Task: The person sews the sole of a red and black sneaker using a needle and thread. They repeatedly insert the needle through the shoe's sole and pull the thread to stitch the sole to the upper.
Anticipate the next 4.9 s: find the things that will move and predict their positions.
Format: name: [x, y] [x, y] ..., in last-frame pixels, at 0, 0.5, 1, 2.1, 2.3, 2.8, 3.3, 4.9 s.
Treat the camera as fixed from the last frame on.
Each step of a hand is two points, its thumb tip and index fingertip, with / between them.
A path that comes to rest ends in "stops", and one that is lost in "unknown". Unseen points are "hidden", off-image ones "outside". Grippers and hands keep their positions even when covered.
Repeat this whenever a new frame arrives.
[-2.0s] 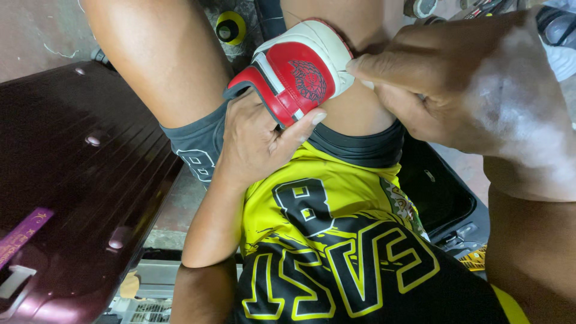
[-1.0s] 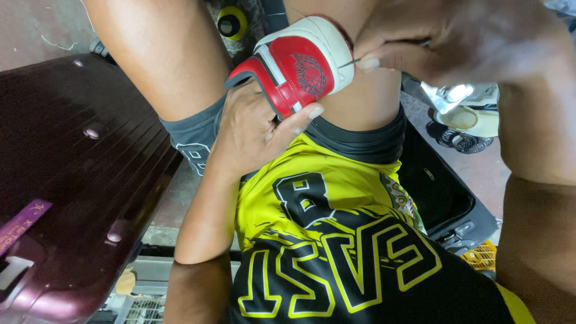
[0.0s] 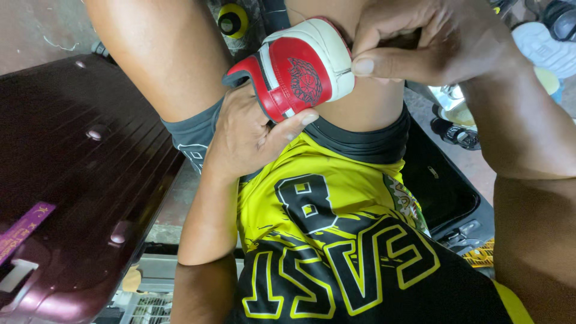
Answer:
red, black and white sneaker: [293, 68] [291, 67] [293, 71] [265, 53] [249, 69] [220, 90] [262, 103] [304, 78]
wooden-handled stitching awl needle: [392, 43] [395, 52] [391, 67] outside outside hidden hidden hidden
white sewing thread: [312, 20] [312, 20] hidden [359, 107] [341, 23] outside hidden [408, 61]
left hand: [314, 119]/[308, 99] [314, 117]/[307, 100] [318, 122]/[311, 103] [316, 146]/[305, 120] [305, 167]/[289, 138] [274, 164]/[254, 135] [295, 161]/[275, 135] [357, 143]/[334, 116]
right hand: [358, 69]/[364, 72] [366, 65]/[374, 60] [355, 83]/[368, 72] [400, 25]/outside [371, 31]/outside outside unknown

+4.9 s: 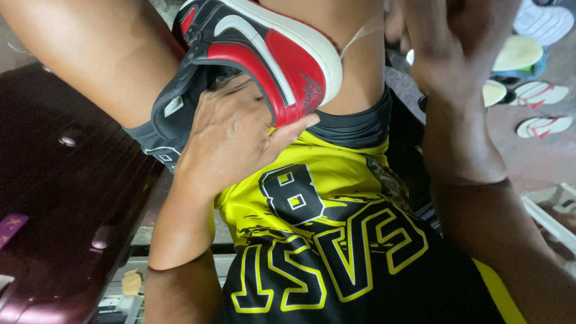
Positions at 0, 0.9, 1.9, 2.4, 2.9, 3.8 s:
red, black and white sneaker: [256, 59] [219, 54] [245, 62] [243, 63] [242, 67] [236, 66]
wooden-handled stitching awl needle: hidden [318, 85] hidden hidden hidden [345, 74]
white sewing thread: [360, 34] hidden hidden [356, 22] [354, 26] [359, 21]
left hand: [317, 122]/[293, 96] [251, 110]/[251, 92] [248, 88]/[248, 108] [250, 90]/[246, 98] [261, 110]/[269, 99] [264, 112]/[261, 98]
right hand: [415, 14]/outside [282, 104]/[278, 45] [295, 111]/[271, 50] [297, 111]/[267, 51] [297, 117]/[280, 43] [304, 86]/[320, 94]

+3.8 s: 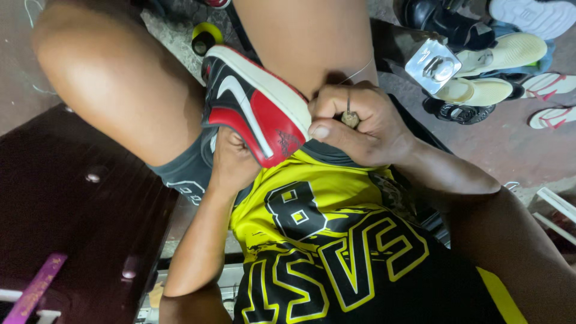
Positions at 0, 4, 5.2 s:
red, black and white sneaker: [252, 106] [221, 39] [217, 72]
left hand: [279, 143]/[276, 132] [261, 88]/[273, 59] [269, 120]/[263, 96]
right hand: [315, 129]/[328, 133] outside [333, 110]/[314, 97]

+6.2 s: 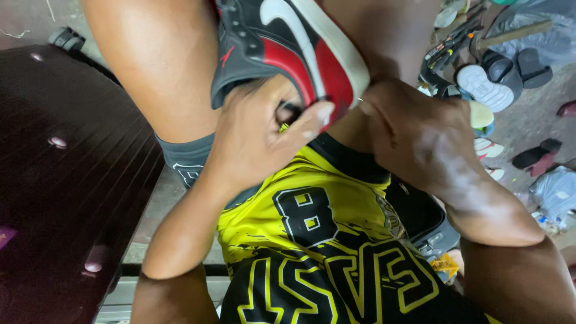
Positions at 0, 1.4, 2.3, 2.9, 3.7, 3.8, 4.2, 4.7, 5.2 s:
red, black and white sneaker: [295, 52] [301, 71] [307, 76] [305, 77] [299, 83] stops
wooden-handled stitching awl needle: [362, 101] [406, 114] [409, 120] hidden hidden hidden [368, 108] [371, 107] [373, 105]
left hand: [313, 114]/[288, 117] [317, 120]/[309, 117] [268, 141]/[276, 151] [318, 103]/[328, 109] [309, 116]/[327, 102] [308, 116]/[324, 105] [305, 116]/[325, 107] [309, 114]/[321, 102] [294, 114]/[307, 99]
right hand: [369, 106]/[371, 102] [388, 100]/[390, 104] [389, 108]/[388, 109] [385, 115]/[389, 115] [377, 123]/[375, 117] [373, 123]/[379, 120] [367, 113]/[414, 119] [390, 132]/[393, 120] [360, 121]/[391, 106]

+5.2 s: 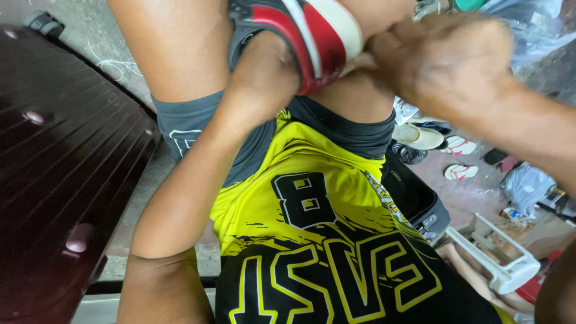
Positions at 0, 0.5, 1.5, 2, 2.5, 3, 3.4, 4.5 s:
red, black and white sneaker: [301, 36] [316, 17] outside outside outside [324, 8] outside [327, 12]
wooden-handled stitching awl needle: [383, 47] [385, 46] [467, 58] [468, 54] [469, 49] [470, 45] [428, 67] [407, 54]
white sewing thread: hidden [376, 49] [393, 65] [416, 18] [396, 30] [417, 43] [428, 76] [263, 62]
left hand: [300, 63]/[314, 47] [303, 54]/[303, 36] [383, 56]/outside [397, 92]/outside [405, 90]/outside [286, 55]/[299, 43] [379, 53]/[390, 21] [186, 87]/[192, 85]
right hand: [370, 64]/[401, 44] [399, 46]/[428, 42] [416, 76]/[423, 67] unknown

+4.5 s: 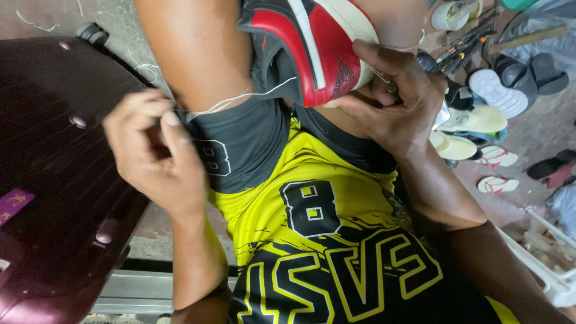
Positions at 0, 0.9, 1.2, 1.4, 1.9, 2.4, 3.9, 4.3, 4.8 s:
red, black and white sneaker: [311, 47] [308, 43] [309, 41] [309, 40] [298, 33] [278, 23] [326, 28] [328, 35] [315, 16]
wooden-handled stitching awl needle: [389, 86] [416, 86] [405, 79] [428, 83] hidden hidden hidden [397, 87] [425, 7]
white sewing thread: [248, 95] [210, 105] [202, 110] [216, 129] [209, 119] [204, 122] [418, 43] [393, 64] hidden
left hand: [180, 119]/[184, 117] [307, 76]/[304, 82] [299, 76]/[287, 88] [300, 79]/[302, 76] [321, 80]/[320, 77] [299, 68]/[284, 80] [334, 81]/[316, 58] [317, 96]/[312, 62] [355, 73]/[315, 77]
right hand: [333, 104]/[365, 49] [367, 121]/[416, 19] [365, 98]/[397, 66] [388, 88]/[401, 86] [343, 47]/[362, 58] [299, 13]/[324, 30] [462, 37]/[445, 47] [389, 78]/[398, 86] [408, 18]/[399, 45]

